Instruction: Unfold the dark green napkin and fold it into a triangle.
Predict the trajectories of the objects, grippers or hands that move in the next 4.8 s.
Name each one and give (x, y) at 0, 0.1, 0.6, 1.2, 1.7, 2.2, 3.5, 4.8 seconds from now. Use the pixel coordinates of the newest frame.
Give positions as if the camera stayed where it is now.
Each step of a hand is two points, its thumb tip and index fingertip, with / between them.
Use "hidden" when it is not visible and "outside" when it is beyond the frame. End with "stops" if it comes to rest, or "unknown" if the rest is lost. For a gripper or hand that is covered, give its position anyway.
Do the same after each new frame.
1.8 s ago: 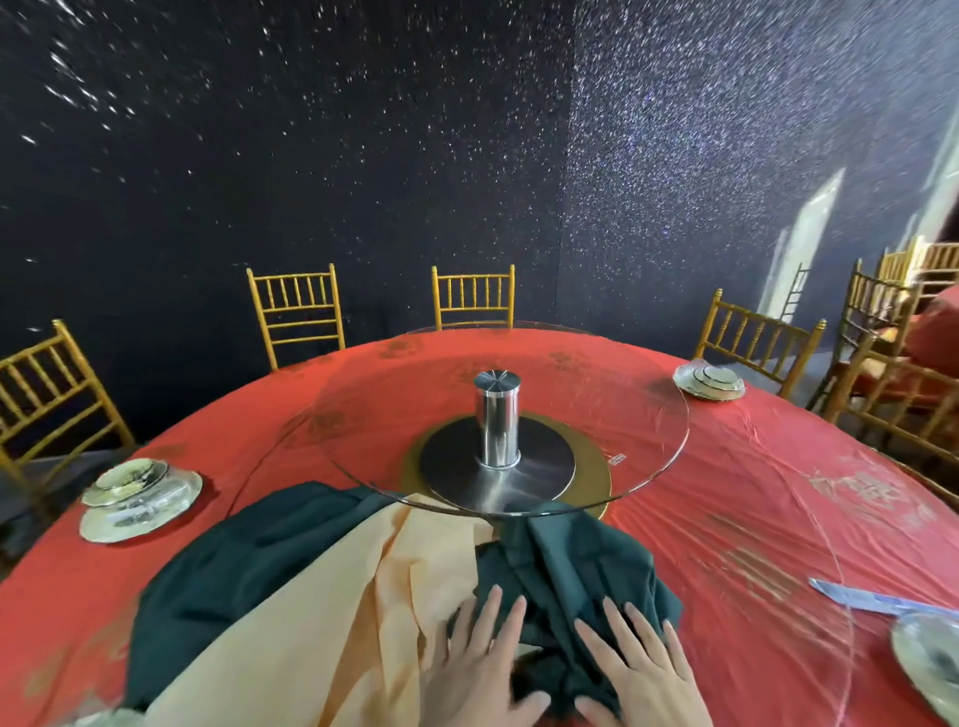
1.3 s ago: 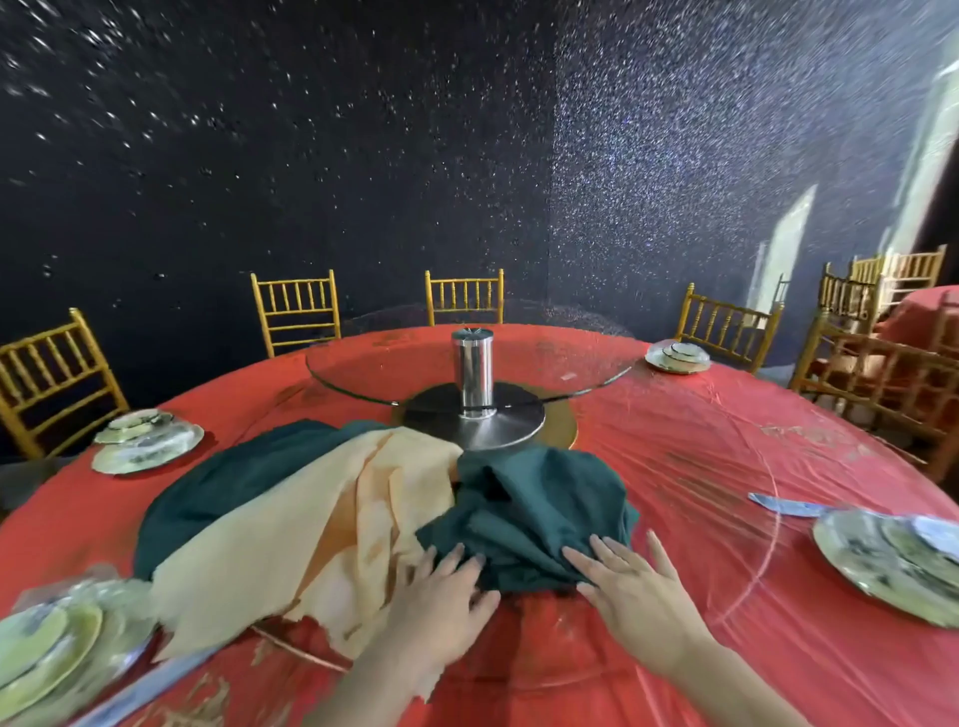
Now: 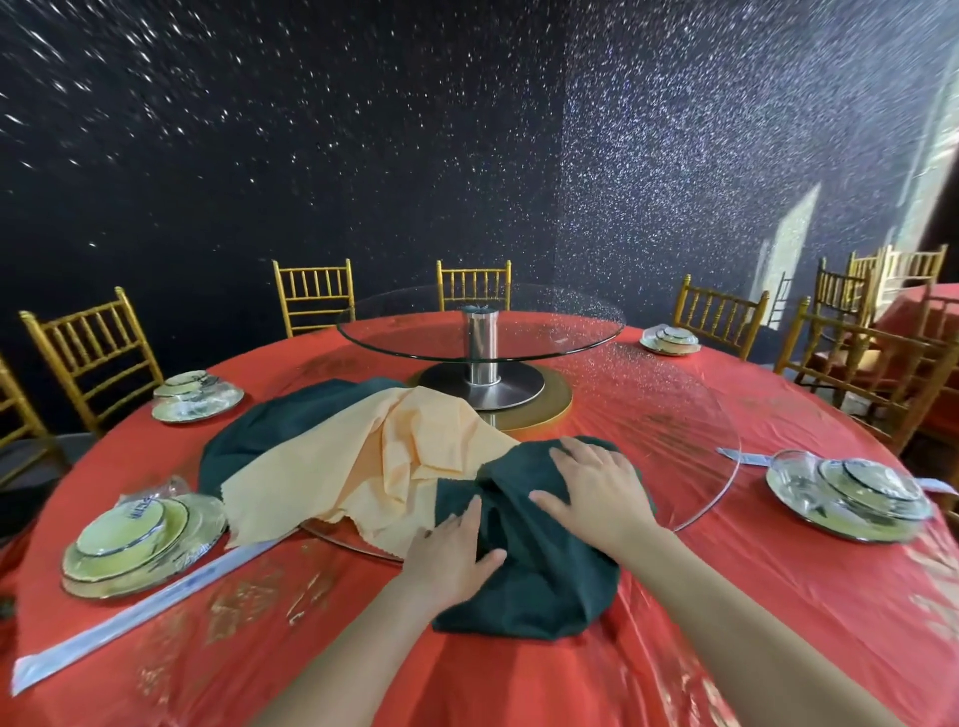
dark green napkin: (536, 543) (533, 543) (536, 538) (576, 573) (569, 584) (570, 584) (513, 578) (543, 603)
left hand: (499, 546)/(477, 491) (494, 550)/(480, 506) (478, 507)/(458, 483) (592, 542)/(562, 459) (546, 515)/(530, 461) (525, 484)/(520, 454) (491, 480)/(480, 437) (506, 519)/(473, 543)
right hand: (529, 488)/(549, 439) (522, 498)/(538, 451) (614, 497)/(610, 510) (642, 548)/(637, 539) (585, 484)/(590, 484) (604, 507)/(602, 494) (556, 529)/(553, 457) (573, 535)/(597, 527)

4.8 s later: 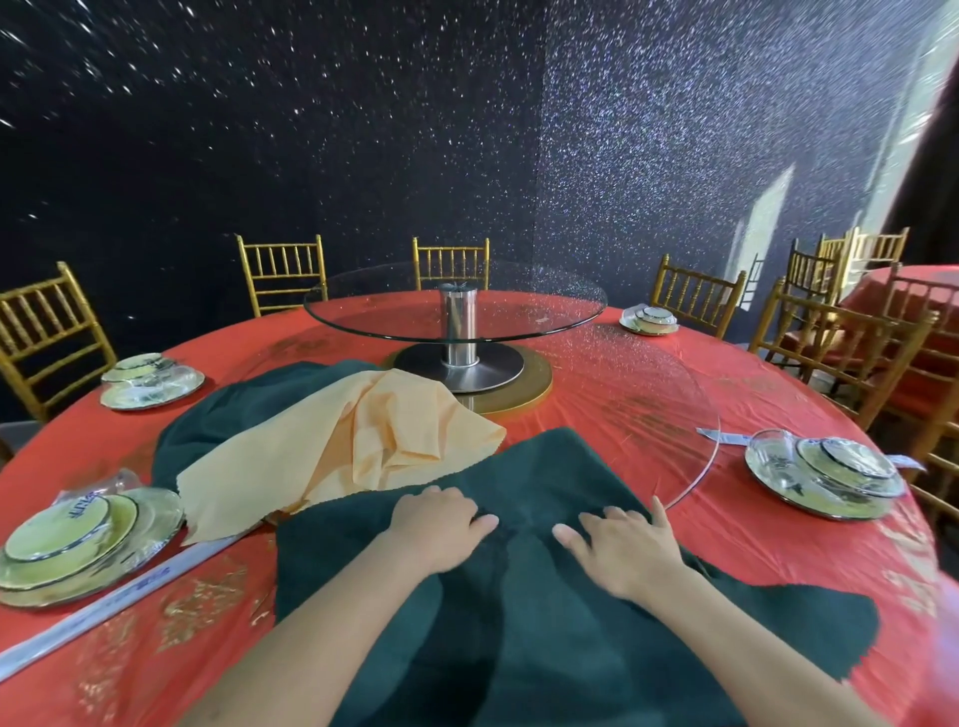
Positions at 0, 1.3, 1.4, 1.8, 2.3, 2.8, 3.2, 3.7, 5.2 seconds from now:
dark green napkin: (524, 592) (504, 514) (502, 511) (480, 513) (466, 546) (525, 567) (528, 569) (522, 550) (521, 559)
left hand: (486, 508)/(451, 533) (489, 466)/(475, 444) (487, 461)/(474, 439) (451, 458)/(444, 432) (398, 514)/(394, 486) (474, 520)/(467, 517) (492, 563)/(478, 518) (481, 545)/(475, 505) (491, 578)/(494, 549)
right hand: (555, 523)/(579, 512) (523, 471)/(542, 443) (521, 466)/(540, 439) (483, 489)/(486, 460) (485, 523)/(473, 518) (647, 631)/(674, 645) (613, 607)/(605, 548) (577, 532)/(576, 510) (577, 589)/(613, 617)

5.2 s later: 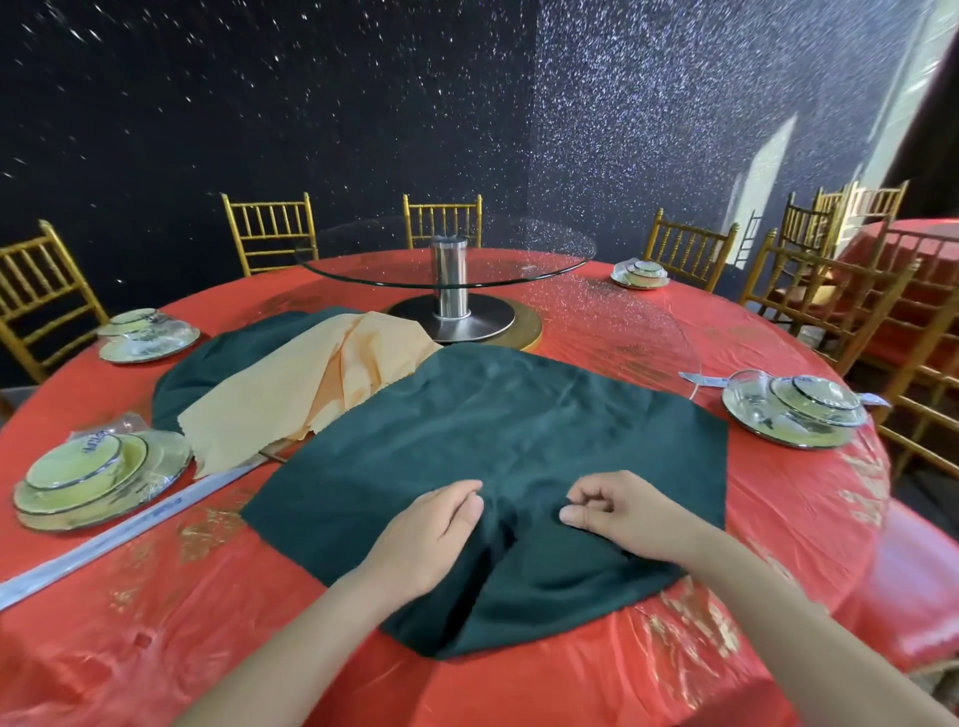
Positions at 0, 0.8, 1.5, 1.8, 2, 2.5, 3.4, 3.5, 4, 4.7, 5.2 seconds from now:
dark green napkin: (506, 480) (521, 507) (521, 503) (519, 509) (517, 517) (523, 515) (511, 515) (505, 505) (491, 472) (482, 445) (476, 438)
left hand: (479, 496)/(482, 474) (542, 670)/(527, 547) (562, 714)/(567, 599) outside/(578, 621) outside/(589, 638) (581, 627)/(577, 624) (477, 556)/(473, 509) (463, 533)/(455, 496) (420, 429)/(410, 400) (458, 417)/(439, 403) (449, 418)/(431, 400)
right hand: (557, 503)/(589, 524) (599, 552)/(611, 528) (606, 604)/(588, 530) (593, 670)/(574, 587) (605, 706)/(581, 603) outside/(612, 613) (634, 466)/(636, 480) (615, 440)/(615, 452) (546, 367)/(547, 379) (492, 436)/(500, 400) (490, 422)/(491, 392)

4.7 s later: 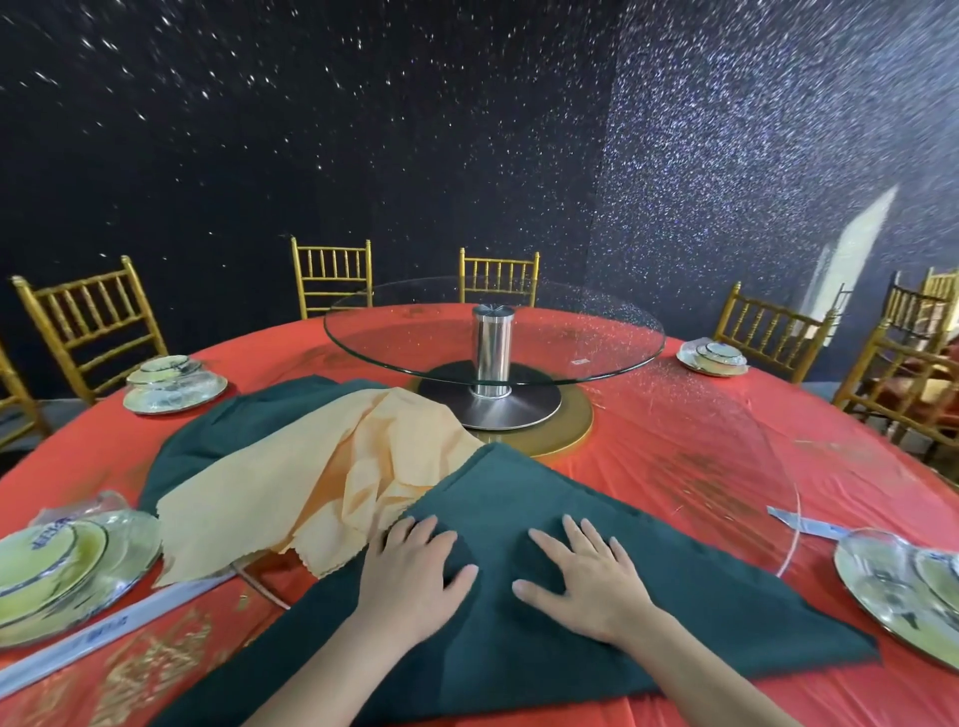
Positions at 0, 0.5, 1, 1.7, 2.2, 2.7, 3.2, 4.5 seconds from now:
dark green napkin: (502, 592) (495, 582) (494, 586) (494, 587) (492, 602) (510, 724) outside outside
left hand: (474, 554)/(456, 520) (464, 549)/(447, 514) (478, 585)/(464, 529) outside/(452, 674) (428, 714)/(419, 712) outside outside outside/(643, 720)
right hand: (515, 584)/(532, 525) (513, 576)/(522, 513) (502, 562)/(523, 507) (601, 717)/(589, 655) (637, 721)/(605, 693) outside outside outside

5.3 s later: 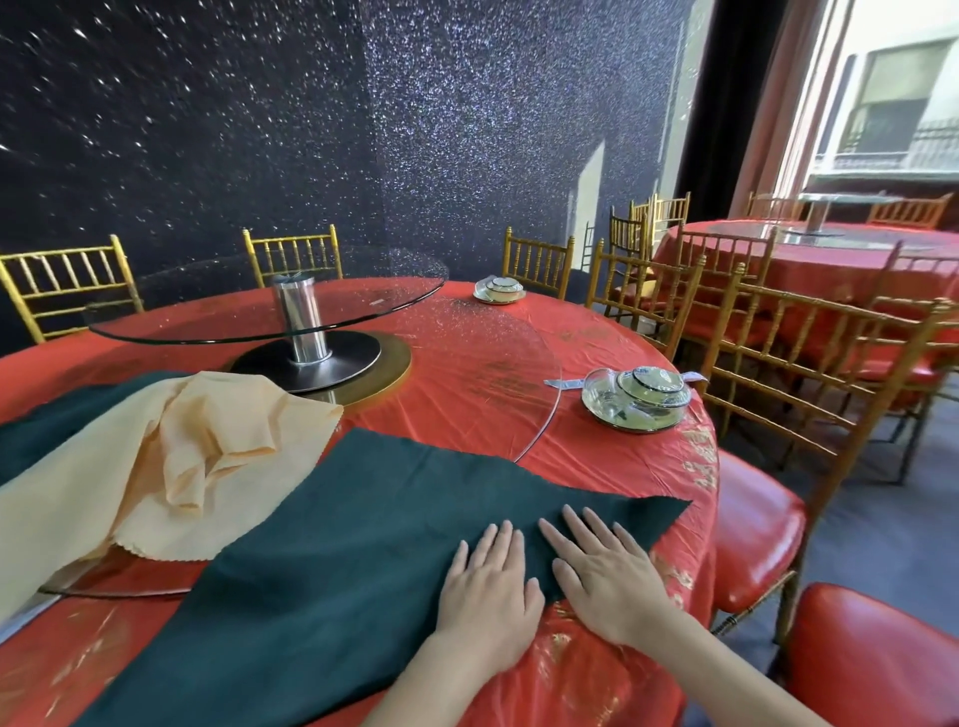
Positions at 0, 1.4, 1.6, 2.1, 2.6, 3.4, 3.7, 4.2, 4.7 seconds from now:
dark green napkin: (367, 558) (365, 567) (365, 571) (368, 578) (371, 570) (361, 575) (350, 580) (337, 594) (345, 592)
left hand: (539, 571)/(516, 517) (544, 571)/(516, 513) (547, 574)/(517, 515) (531, 582)/(507, 521) (406, 640)/(385, 568) (325, 665)/(303, 597) (260, 705)/(246, 615) outside/(126, 676) outside/(182, 649)
right hand: (557, 557)/(539, 507) (580, 511)/(573, 478) (561, 511)/(556, 473) (545, 539)/(534, 497) (536, 540)/(534, 497) (410, 641)/(396, 551) (409, 641)/(398, 552) (407, 645)/(398, 551) (397, 652)/(394, 553)

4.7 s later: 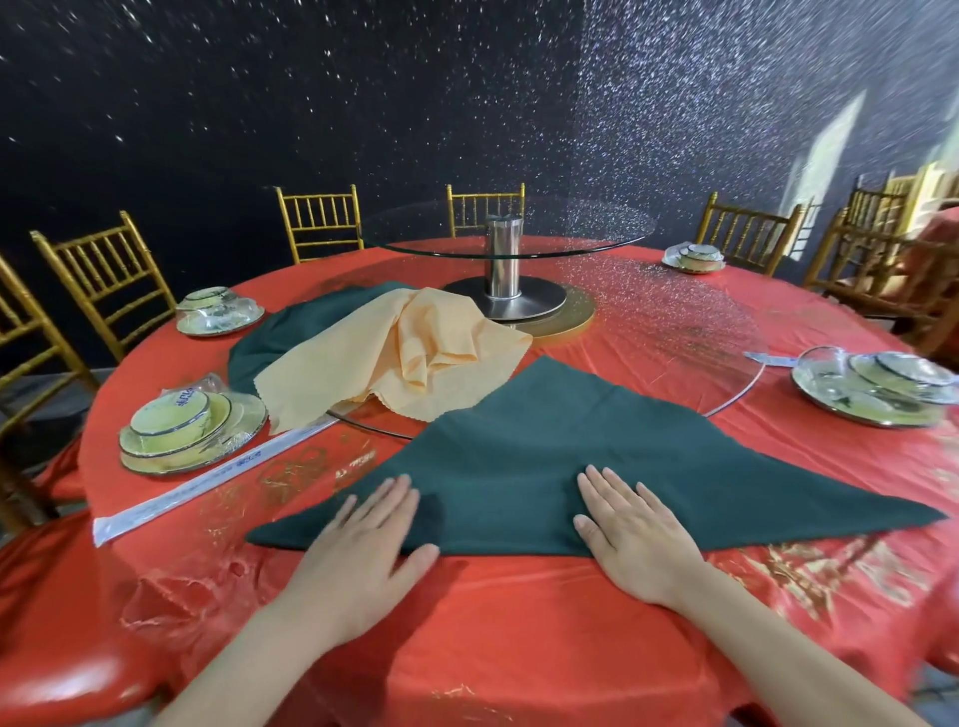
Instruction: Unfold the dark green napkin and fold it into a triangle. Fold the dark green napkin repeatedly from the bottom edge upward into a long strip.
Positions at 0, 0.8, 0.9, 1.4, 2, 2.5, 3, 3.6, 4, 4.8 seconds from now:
dark green napkin: (547, 468) (566, 481) (565, 482) (561, 466) stops
left hand: (437, 550)/(421, 472) (485, 554)/(487, 562) (482, 546)/(488, 551) (494, 545)/(531, 509) (683, 601)/(650, 557) (694, 579)/(664, 500) (673, 615)/(642, 583) (674, 616)/(643, 588) (687, 583)/(660, 514) (600, 567)/(572, 587)
right hand: (592, 523)/(578, 461) (672, 557)/(662, 561) (680, 555)/(671, 559) (655, 545)/(679, 531) (741, 508)/(741, 498) (759, 518)/(743, 501) (793, 528)/(775, 480) (863, 523)/(844, 481) (708, 530)/(704, 483) (619, 543)/(621, 521)

